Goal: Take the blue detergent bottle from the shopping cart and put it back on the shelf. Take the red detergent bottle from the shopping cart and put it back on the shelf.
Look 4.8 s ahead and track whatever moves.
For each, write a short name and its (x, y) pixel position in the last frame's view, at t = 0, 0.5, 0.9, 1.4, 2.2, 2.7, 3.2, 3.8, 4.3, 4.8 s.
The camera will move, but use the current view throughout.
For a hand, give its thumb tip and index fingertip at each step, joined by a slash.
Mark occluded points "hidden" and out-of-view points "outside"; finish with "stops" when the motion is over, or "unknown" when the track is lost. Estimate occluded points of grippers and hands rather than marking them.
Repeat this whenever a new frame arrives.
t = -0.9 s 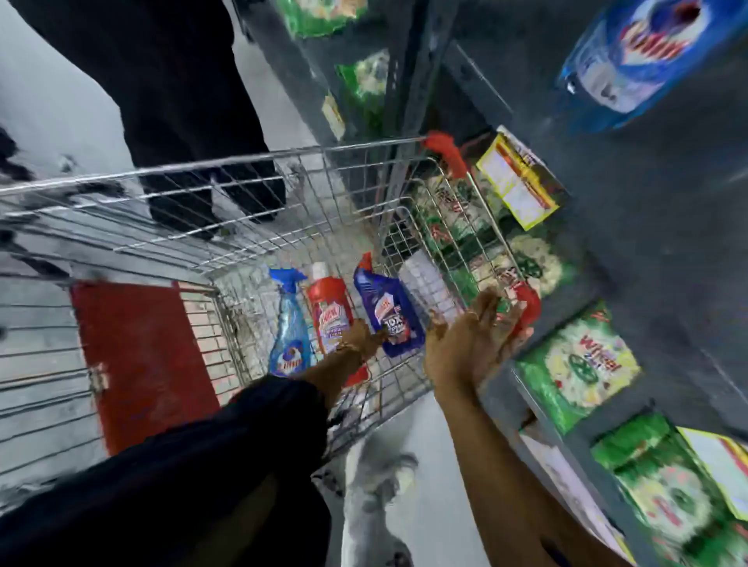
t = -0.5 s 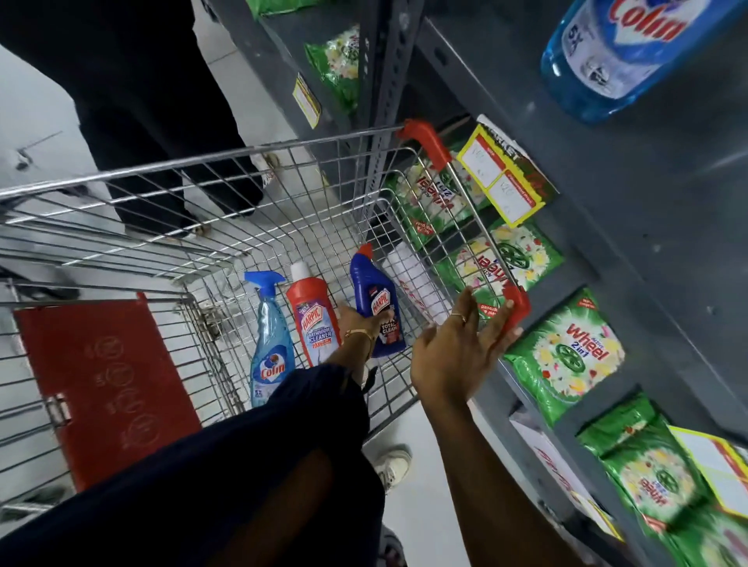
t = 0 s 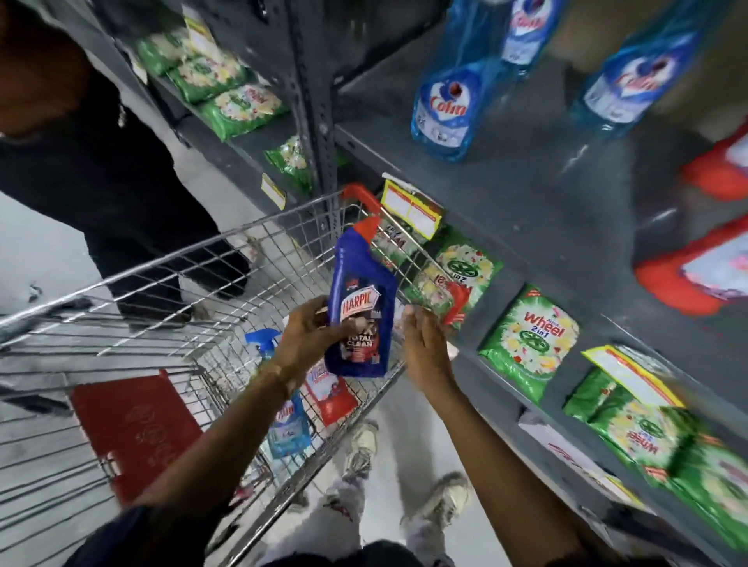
blue Harpic detergent bottle: (361, 304) (571, 417) outside outside outside stops
red Harpic detergent bottle: (326, 386) (326, 386) (326, 386) (326, 386) (326, 386) (326, 386) (315, 363) (355, 288) (676, 444) outside
left hand: (363, 328)/(353, 307) (549, 439)/(559, 420) outside outside outside (302, 359)/(306, 365) (329, 368)/(326, 376) (357, 316)/(343, 302) (647, 444)/(655, 436) outside
right hand: (403, 303)/(400, 310) (624, 470)/(598, 443) outside outside outside (362, 324)/(363, 331) (363, 331)/(364, 334) (396, 337)/(397, 315) (738, 509)/(682, 465) outside

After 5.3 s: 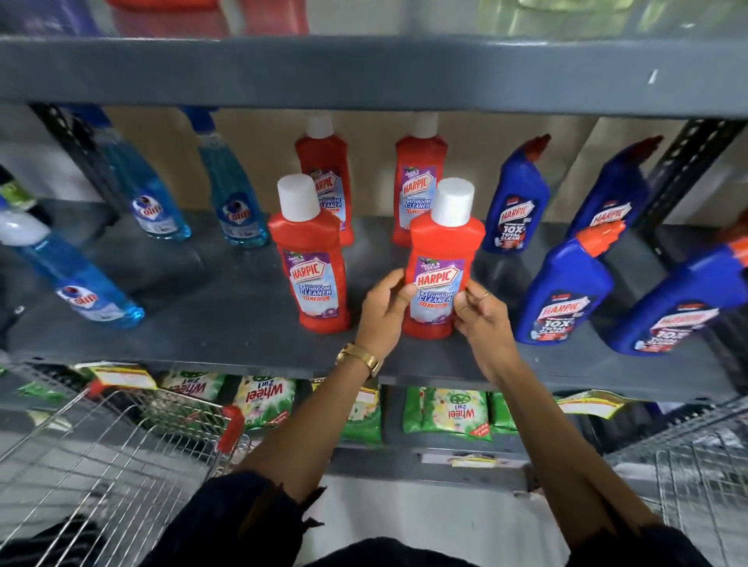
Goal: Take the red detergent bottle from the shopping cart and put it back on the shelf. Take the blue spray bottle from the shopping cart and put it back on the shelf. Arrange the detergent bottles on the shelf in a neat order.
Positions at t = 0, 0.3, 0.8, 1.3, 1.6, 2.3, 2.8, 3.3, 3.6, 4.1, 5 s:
red Harpic detergent bottle: (439, 269) (435, 294) (435, 294) (435, 294) (435, 294) (435, 294) (435, 294) (435, 294) (435, 294) (455, 266) (436, 270)
blue Colin spray bottle: outside outside outside outside outside (84, 464) (199, 370) (198, 265) stops
left hand: (417, 283)/(415, 277) (393, 309)/(391, 288) (120, 561)/outside outside outside (85, 509)/(99, 474) (183, 405)/(193, 373) (189, 299)/(185, 276) (205, 314)/(177, 281) (252, 315)/(177, 287) (356, 321)/(289, 285)
right hand: (453, 296)/(441, 279) (479, 314)/(481, 295) (100, 529)/(121, 531) (104, 566)/(135, 551) (104, 563)/(134, 552) (146, 456)/(123, 455) (237, 385)/(231, 367) (231, 295)/(236, 268) (235, 311)/(238, 299) (380, 311)/(448, 296) (503, 319)/(579, 301)

